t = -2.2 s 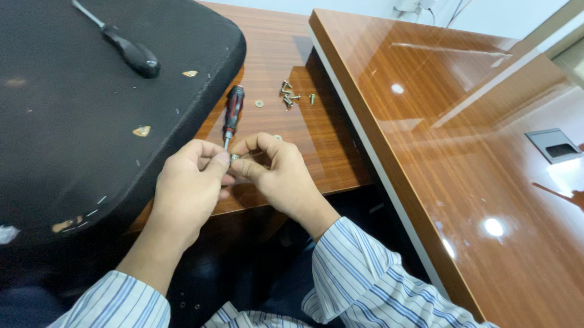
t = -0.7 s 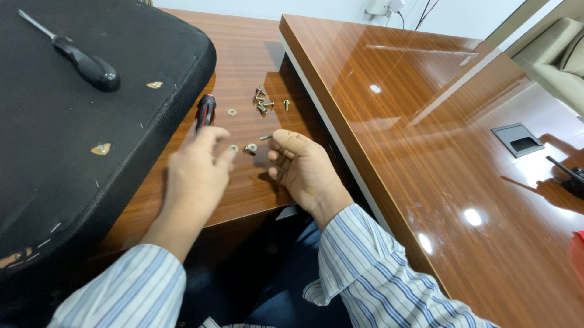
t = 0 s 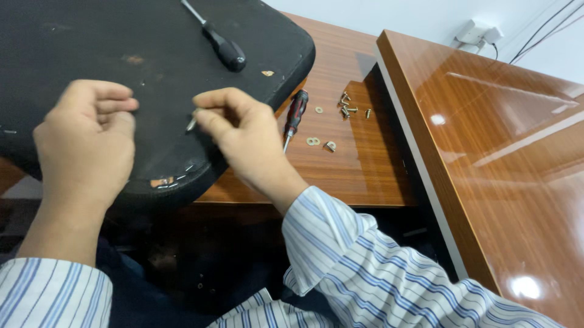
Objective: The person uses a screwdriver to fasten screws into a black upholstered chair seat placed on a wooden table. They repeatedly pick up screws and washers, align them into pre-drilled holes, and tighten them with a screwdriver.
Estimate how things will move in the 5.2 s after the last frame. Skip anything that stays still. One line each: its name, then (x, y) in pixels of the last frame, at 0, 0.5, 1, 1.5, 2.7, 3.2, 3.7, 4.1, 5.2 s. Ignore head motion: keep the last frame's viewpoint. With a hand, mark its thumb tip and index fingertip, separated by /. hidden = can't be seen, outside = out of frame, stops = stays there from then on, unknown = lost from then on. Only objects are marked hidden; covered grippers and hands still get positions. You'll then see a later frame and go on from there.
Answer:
red and black screwdriver: (295, 118) (295, 118) (295, 118) (295, 118) (295, 118) (296, 126) (285, 68) (186, 60) (141, 39)
silver screw: (192, 124) (174, 166) (171, 168) (168, 162) hidden (161, 166) (161, 166) (162, 163) (170, 165)
left hand: (118, 113)/(120, 98) (130, 107)/(143, 98) (128, 105)/(140, 98) (129, 107)/(142, 98) (263, 63)/(239, 25) (113, 59)/(109, 58) (154, 176)/(147, 154) (168, 170)/(162, 165) (185, 172)/(178, 161)
right hand: (198, 113)/(194, 101) (177, 156)/(171, 145) (171, 165)/(171, 156) (160, 171)/(159, 159) (237, 46)/(241, 36) (295, 110)/(318, 99) (300, 44)/outside (185, 54)/outside (150, 74)/outside

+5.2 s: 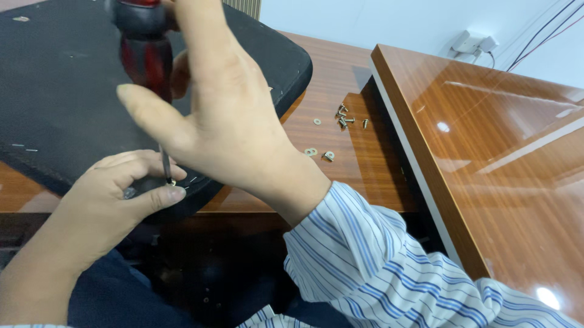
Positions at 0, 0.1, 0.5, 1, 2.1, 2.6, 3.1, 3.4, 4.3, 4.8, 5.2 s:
left hand: (187, 189)/(179, 180) (185, 186)/(176, 182) (180, 188)/(166, 188) (180, 204)/(173, 200) (175, 193)/(167, 194) (176, 196)/(169, 197) (171, 201)/(167, 192) (169, 199)/(167, 190) (175, 199)/(171, 188) (172, 197)/(175, 181) (174, 196)/(172, 183)

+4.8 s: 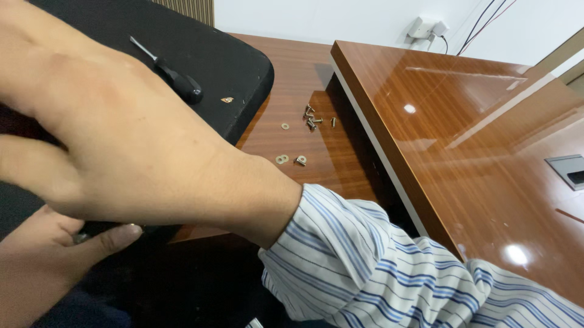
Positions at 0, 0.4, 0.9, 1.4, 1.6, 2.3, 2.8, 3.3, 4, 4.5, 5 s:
left hand: (143, 230)/(144, 211) (144, 229)/(141, 214) (144, 228)/(140, 217) (150, 230)/(142, 222) (151, 231)/(142, 225) (150, 243)/(132, 243) (150, 233)/(127, 242) (144, 226)/(115, 220) (114, 209)/(103, 202) (87, 179)/(75, 154) (153, 124)/(141, 101)

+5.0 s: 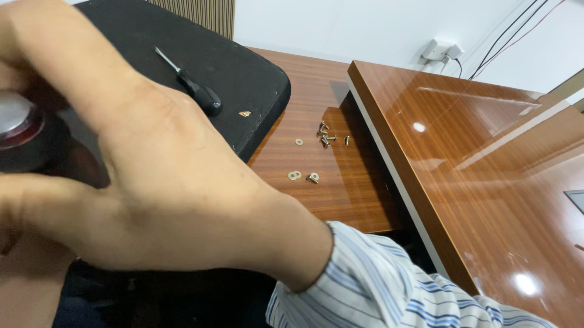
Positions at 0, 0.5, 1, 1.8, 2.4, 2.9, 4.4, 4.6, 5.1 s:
red and black screwdriver: (44, 146) (50, 149) (80, 132) (79, 133) (26, 164) (18, 163) (57, 171) (69, 175) (79, 161)
left hand: (176, 140)/(166, 118) (161, 158)/(146, 141) (141, 186)/(115, 175) (131, 205)/(123, 189) (131, 212)/(129, 178) (133, 212)/(129, 174) (135, 214)/(119, 161) (138, 224)/(118, 164) (131, 215)/(102, 176)

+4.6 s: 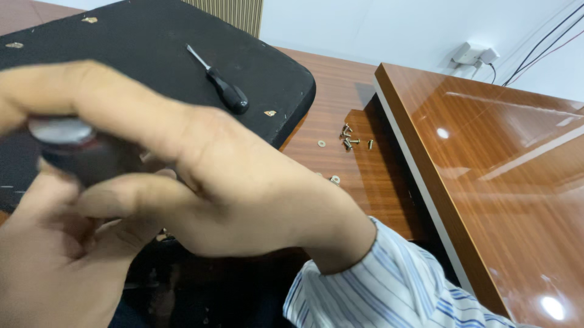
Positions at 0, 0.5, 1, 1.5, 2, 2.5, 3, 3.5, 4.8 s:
red and black screwdriver: (96, 161) (105, 148) (80, 162) (92, 172) (82, 131) (83, 142) (89, 141) (106, 154) (95, 142)
left hand: (155, 210)/(140, 153) (149, 202)/(125, 164) (153, 208)/(132, 167) (154, 208)/(134, 164) (143, 200)/(108, 174) (155, 203)/(135, 160) (144, 193)/(123, 172) (152, 202)/(132, 194) (144, 202)/(134, 193)

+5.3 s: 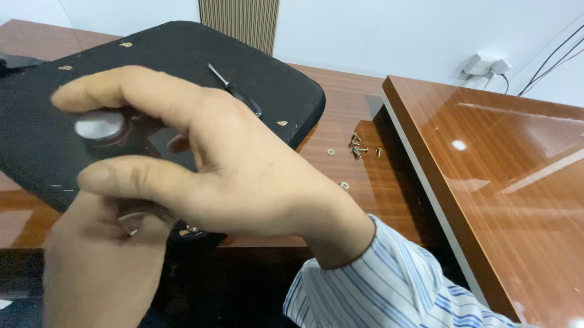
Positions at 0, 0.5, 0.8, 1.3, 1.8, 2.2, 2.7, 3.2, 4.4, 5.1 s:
red and black screwdriver: (128, 146) (156, 142) (159, 175) (155, 162) (160, 157) (174, 158) (150, 171) (160, 156) (177, 163) (192, 137)
left hand: (166, 202)/(150, 192) (185, 198)/(171, 172) (196, 200)/(169, 173) (185, 212)/(180, 191) (164, 210)/(164, 191) (178, 212)/(175, 201) (184, 206)/(169, 196) (186, 203)/(181, 186) (211, 199)/(207, 184) (190, 182)/(199, 159)
right hand: (114, 179)/(91, 117) (135, 181)/(136, 120) (129, 180)/(118, 123) (150, 181)/(105, 147) (123, 192)/(140, 155) (115, 164)/(141, 129) (98, 201)/(122, 148) (130, 188)/(100, 146) (139, 173)/(89, 105) (156, 153)/(160, 109)

